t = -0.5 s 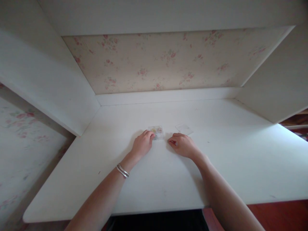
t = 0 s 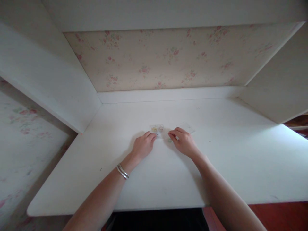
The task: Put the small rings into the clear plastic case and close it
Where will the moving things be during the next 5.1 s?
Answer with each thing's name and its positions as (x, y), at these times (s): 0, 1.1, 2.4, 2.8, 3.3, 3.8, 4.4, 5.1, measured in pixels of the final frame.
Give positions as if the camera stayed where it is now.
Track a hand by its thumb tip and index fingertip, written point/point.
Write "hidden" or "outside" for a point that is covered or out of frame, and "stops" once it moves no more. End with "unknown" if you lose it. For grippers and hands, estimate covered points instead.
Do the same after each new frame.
clear plastic case: (157, 132) (157, 132) (157, 132) (157, 132) (157, 134) (158, 133) (160, 139) (161, 141)
clear plastic lid: (187, 129) (187, 129) (187, 129) (187, 129) (187, 129) (182, 129) (177, 126) (174, 133)
left hand: (156, 138)/(157, 138) (173, 143)/(171, 144) (166, 136)/(166, 136) (162, 133)/(163, 135) (153, 137)/(152, 133) (158, 143)/(151, 126) (159, 147)/(154, 130) (160, 143)/(157, 129)
right hand: (172, 135)/(168, 136) (176, 132)/(172, 133) (175, 135)/(172, 136) (173, 143)/(172, 145) (170, 134)/(169, 136) (176, 129)/(176, 128) (178, 130)/(183, 122) (177, 126)/(172, 129)

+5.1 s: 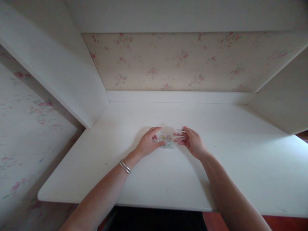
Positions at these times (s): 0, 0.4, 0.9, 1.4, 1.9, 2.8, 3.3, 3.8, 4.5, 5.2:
clear plastic lid: (179, 134) (171, 135) (168, 136) (167, 139) stops
left hand: (166, 143)/(162, 129) (169, 150)/(164, 128) (166, 146)/(162, 128) (165, 149)/(163, 131) stops
right hand: (183, 127)/(178, 130) (177, 131)/(176, 133) (175, 134)/(173, 136) (173, 139)/(171, 133) (173, 138)/(170, 133) (170, 147)/(169, 132) (171, 149)/(169, 133) stops

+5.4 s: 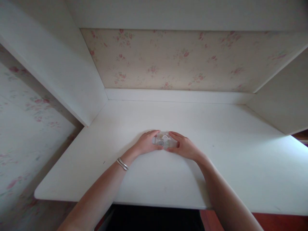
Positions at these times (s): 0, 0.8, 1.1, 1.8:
clear plastic case: (164, 141) (164, 140) (163, 136) (208, 129)
clear plastic lid: (165, 139) (165, 138) (164, 135) (208, 127)
right hand: (169, 149)/(166, 133) (168, 147)/(167, 133) (164, 143)/(165, 132) (214, 130)/(212, 126)

